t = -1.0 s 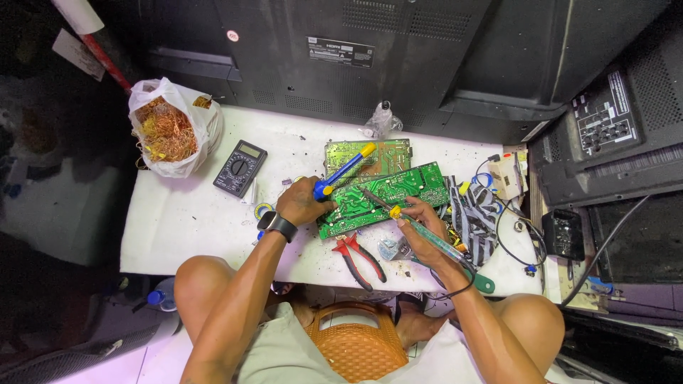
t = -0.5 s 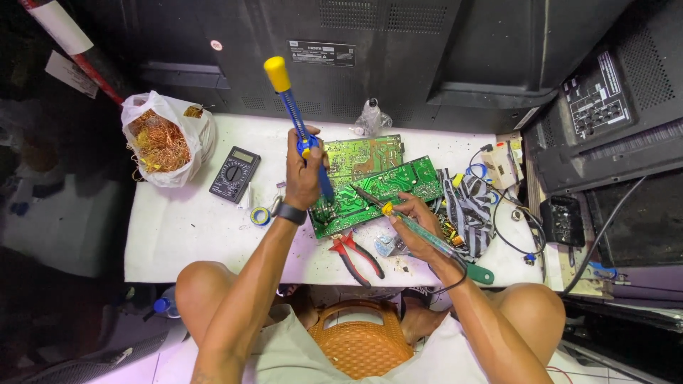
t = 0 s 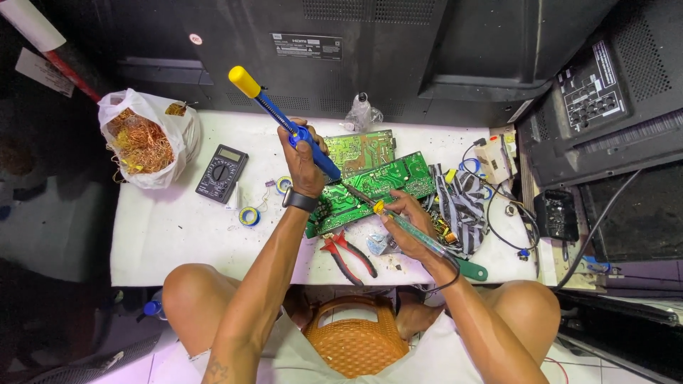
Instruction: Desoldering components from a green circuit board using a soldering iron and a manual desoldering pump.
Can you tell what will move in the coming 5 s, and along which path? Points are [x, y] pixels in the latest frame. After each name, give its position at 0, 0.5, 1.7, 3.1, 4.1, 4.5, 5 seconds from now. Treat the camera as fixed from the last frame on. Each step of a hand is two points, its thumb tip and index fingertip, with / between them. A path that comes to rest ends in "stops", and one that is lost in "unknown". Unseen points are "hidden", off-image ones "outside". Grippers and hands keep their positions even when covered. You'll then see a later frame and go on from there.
blue and yellow desoldering pump: [298, 134] [302, 135] [348, 235] [368, 245] [297, 198] stops
soldering iron with yellow collar: [396, 218] [395, 218] [425, 205] [415, 208] [400, 235] [391, 234] [384, 241]
left hand: [299, 142]/[304, 123] [304, 142]/[309, 124] [340, 239]/[351, 221] [399, 240]/[408, 241] [316, 216]/[302, 191] stops
right hand: [385, 218]/[389, 210] [385, 220]/[390, 210] [433, 203]/[430, 193] [426, 209]/[416, 199] [393, 236]/[394, 224] [387, 237]/[387, 225] [379, 249]/[379, 235]

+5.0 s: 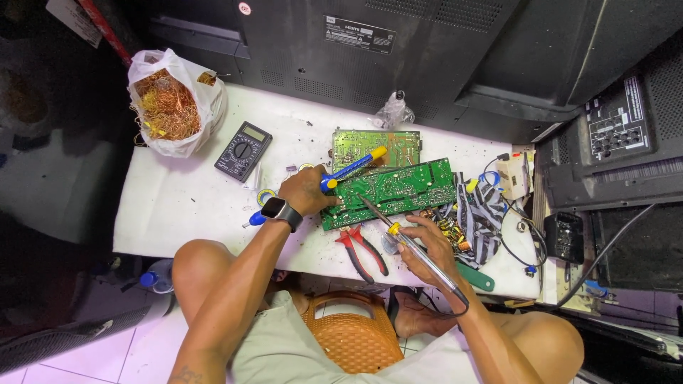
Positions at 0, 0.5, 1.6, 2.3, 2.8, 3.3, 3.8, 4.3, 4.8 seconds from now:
soldering iron with yellow collar: [407, 240] [408, 240] [393, 250] stops
right hand: [401, 247]/[402, 234] [403, 245]/[403, 231] [387, 256]/[389, 243] [390, 249]/[397, 237] [391, 248]/[397, 236] [393, 246]/[398, 235] [392, 245]/[396, 235] [393, 246]/[398, 236] [391, 252]/[397, 237]

